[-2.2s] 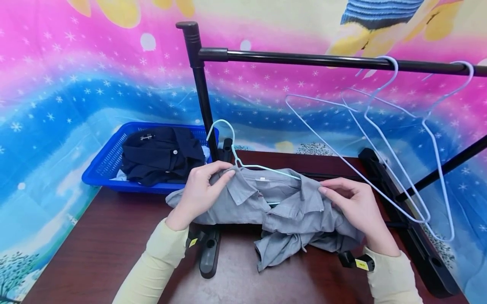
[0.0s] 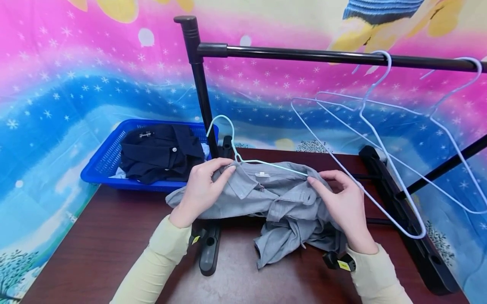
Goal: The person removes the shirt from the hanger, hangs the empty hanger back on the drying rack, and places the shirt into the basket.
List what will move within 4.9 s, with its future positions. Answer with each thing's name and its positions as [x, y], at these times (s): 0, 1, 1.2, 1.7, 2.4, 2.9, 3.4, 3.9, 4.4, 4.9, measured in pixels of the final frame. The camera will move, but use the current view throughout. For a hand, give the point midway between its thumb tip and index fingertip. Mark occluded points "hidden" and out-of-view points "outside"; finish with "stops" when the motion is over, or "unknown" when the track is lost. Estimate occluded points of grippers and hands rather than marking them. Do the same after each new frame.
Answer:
grey collared shirt: [269, 206] [268, 204] [268, 204] [268, 205] [269, 208] [267, 216] stops
mint green wire hanger: [238, 174] [238, 172] [237, 172] [236, 172] [236, 175] [243, 188] [249, 195] [254, 193] [272, 190] [270, 191]
left hand: [237, 166] [237, 165] [237, 165] [236, 166] [235, 167] [242, 179] [247, 185] [243, 185] [235, 184] [231, 181]
right hand: [317, 177] [321, 173] [322, 173] [317, 177] [320, 178] [309, 188] [298, 201] [304, 197] [325, 197] [324, 200]

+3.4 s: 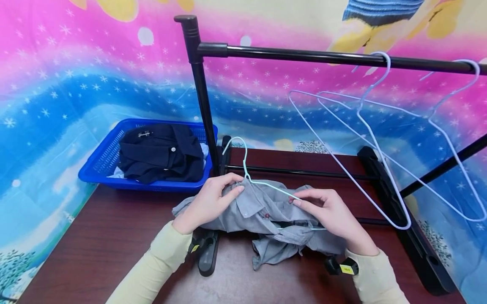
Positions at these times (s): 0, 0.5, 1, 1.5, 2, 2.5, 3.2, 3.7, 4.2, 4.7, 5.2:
mint green wire hanger: [248, 195] [254, 194] [271, 190] [270, 192] [271, 192] [279, 193] [296, 194] [308, 194] [309, 191] [307, 192] [312, 205]
left hand: [247, 186] [243, 185] [234, 184] [230, 181] [232, 183] [230, 186] [229, 187] [230, 185] [230, 187] [232, 187] [236, 190]
right hand: [297, 202] [303, 198] [324, 197] [323, 201] [327, 200] [344, 202] [364, 205] [380, 207] [372, 202] [350, 196] [324, 184]

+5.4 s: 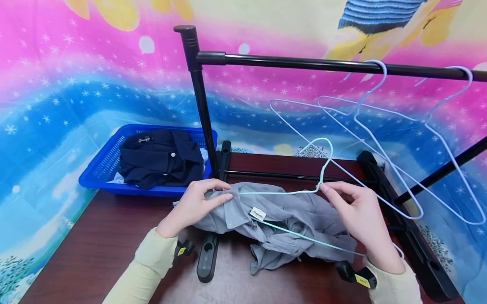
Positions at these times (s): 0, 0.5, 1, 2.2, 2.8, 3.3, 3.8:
mint green wire hanger: [313, 209] [323, 211] [339, 209] [346, 207] [348, 207] [350, 205] [353, 203]
left hand: [234, 194] [232, 193] [225, 194] [216, 168] [206, 150] [209, 128] [209, 115]
right hand: [324, 188] [333, 193] [353, 191] [364, 190] [363, 190] [367, 188] [371, 186]

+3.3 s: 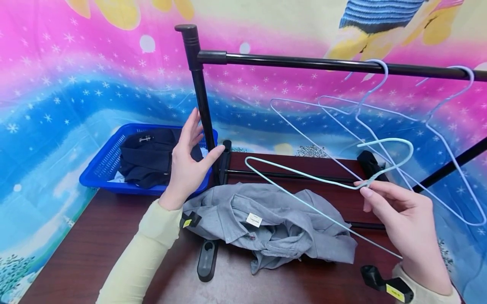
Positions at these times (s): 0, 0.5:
left hand: [210, 128] [210, 115]

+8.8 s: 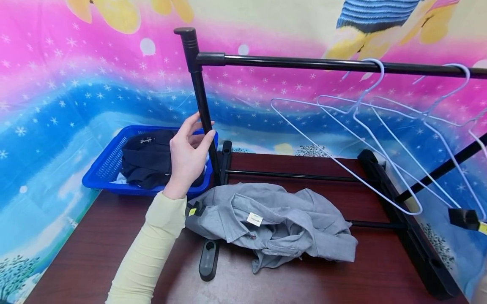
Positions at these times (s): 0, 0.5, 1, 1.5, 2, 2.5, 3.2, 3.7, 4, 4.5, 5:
left hand: [211, 122] [211, 123] [212, 122] [210, 123] [202, 129] [218, 149] [245, 192] [242, 210] [240, 212] [240, 216] [244, 207]

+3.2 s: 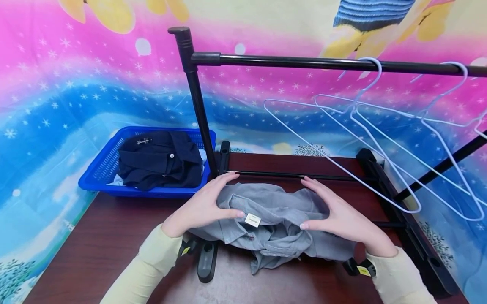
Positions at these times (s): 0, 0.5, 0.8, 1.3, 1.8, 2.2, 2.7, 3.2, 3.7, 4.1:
grey collared shirt: [269, 225] [268, 225] [268, 224] [264, 224] [264, 221] [266, 211] [261, 203] [254, 195] [244, 181] [227, 172]
left hand: [243, 193] [240, 211] [238, 212] [238, 216] [242, 207] [242, 202] [234, 186] [231, 163] [224, 157] [202, 150]
right hand: [304, 201] [302, 214] [299, 216] [291, 216] [290, 214] [294, 200] [294, 194] [286, 188] [273, 174] [258, 168]

